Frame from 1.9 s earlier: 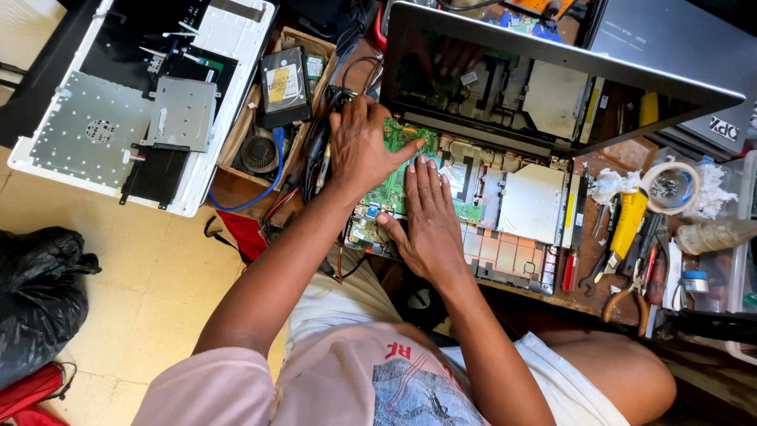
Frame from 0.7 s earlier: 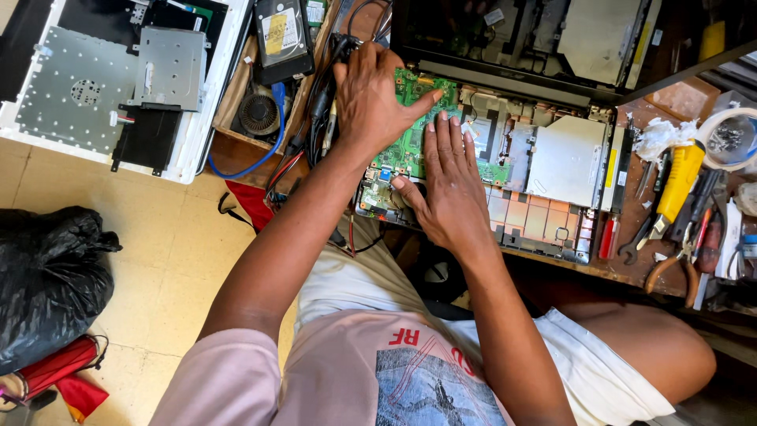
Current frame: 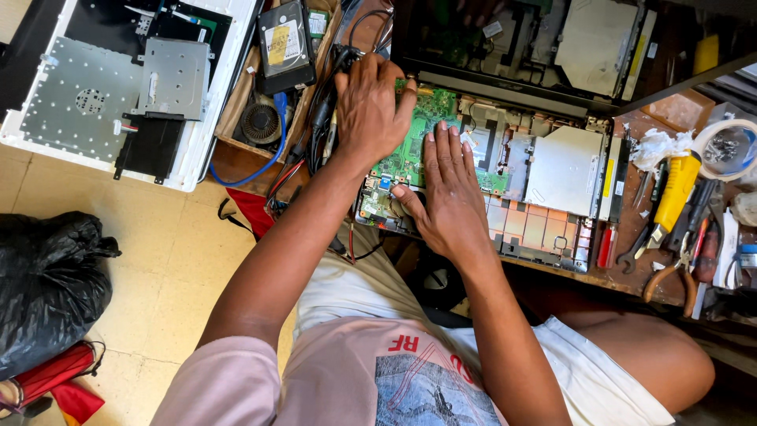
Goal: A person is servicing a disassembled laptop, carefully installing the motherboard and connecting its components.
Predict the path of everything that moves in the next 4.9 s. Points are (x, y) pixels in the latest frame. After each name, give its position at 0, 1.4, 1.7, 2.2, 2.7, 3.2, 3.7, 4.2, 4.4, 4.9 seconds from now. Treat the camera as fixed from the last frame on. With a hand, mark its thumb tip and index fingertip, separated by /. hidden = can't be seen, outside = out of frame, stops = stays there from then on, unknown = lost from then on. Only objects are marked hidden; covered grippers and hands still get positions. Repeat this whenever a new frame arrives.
left hand: (410, 85)/(398, 82) (419, 94)/(397, 82) (426, 92)/(399, 81) (425, 92)/(399, 81) (428, 94)/(398, 82) (434, 95)/(397, 80) (432, 94)/(397, 82) (432, 94)/(397, 82) (431, 98)/(397, 82) (440, 99)/(397, 80)

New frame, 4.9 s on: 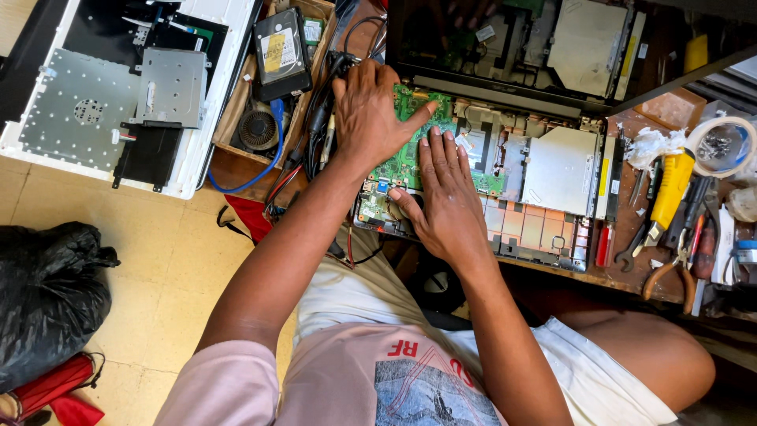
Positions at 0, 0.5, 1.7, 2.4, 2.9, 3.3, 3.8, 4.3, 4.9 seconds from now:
left hand: (434, 104)/(392, 86) (428, 102)/(392, 87) (428, 101)/(392, 87) (402, 84)/(393, 86) stops

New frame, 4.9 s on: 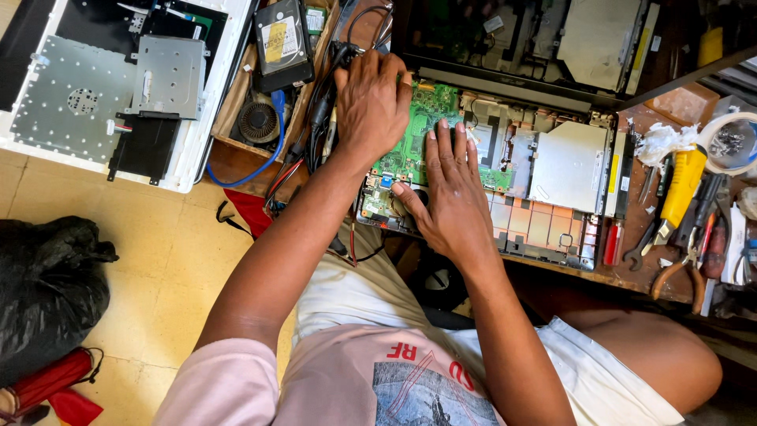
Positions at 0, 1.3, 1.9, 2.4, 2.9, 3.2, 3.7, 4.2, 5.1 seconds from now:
left hand: (406, 80)/(399, 77) (402, 82)/(400, 81) (405, 78)/(401, 78) (400, 79)/(399, 80) (401, 77)/(399, 81) (400, 78)/(399, 82) (399, 78)/(398, 81) (396, 78)/(398, 82) (384, 82)/(398, 73)
right hand: (396, 187)/(430, 132) (395, 187)/(429, 131) (413, 174)/(459, 126) (441, 163)/(468, 143) (467, 191)/(484, 160) (466, 194)/(492, 159) (475, 190)/(492, 167) stops

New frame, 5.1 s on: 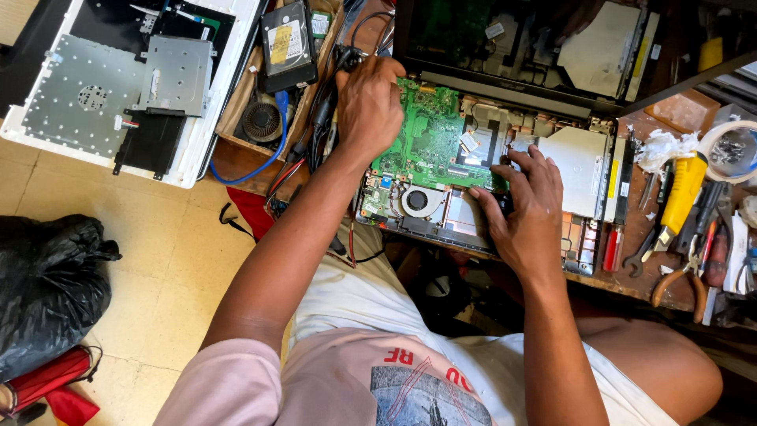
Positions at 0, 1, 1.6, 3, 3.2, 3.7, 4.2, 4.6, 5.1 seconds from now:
left hand: (386, 85)/(401, 77) (370, 97)/(389, 67) (390, 80)/(396, 76) (407, 81)/(404, 78) (402, 83)/(404, 80) (403, 83)/(405, 80) (406, 81)/(404, 79) (390, 80)/(397, 76) (393, 80)/(397, 84)

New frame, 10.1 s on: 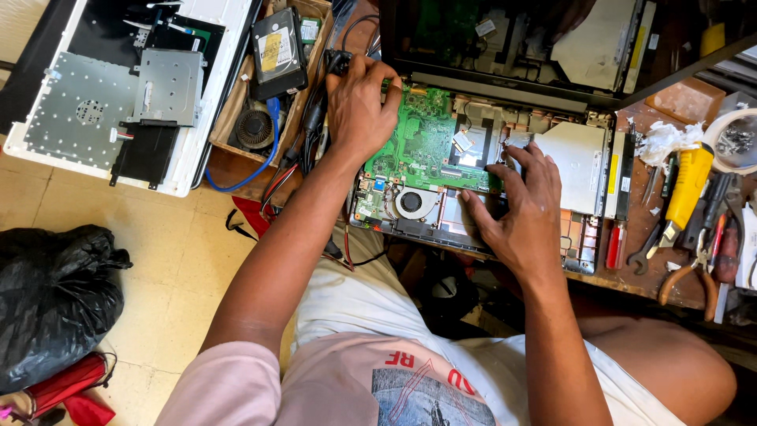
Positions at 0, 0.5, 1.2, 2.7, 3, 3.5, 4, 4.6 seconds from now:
right hand: (468, 194)/(490, 168) (469, 194)/(490, 169) (470, 193)/(490, 169) (416, 214)/(431, 196) (369, 229)/(383, 209) (375, 221)/(384, 210) stops

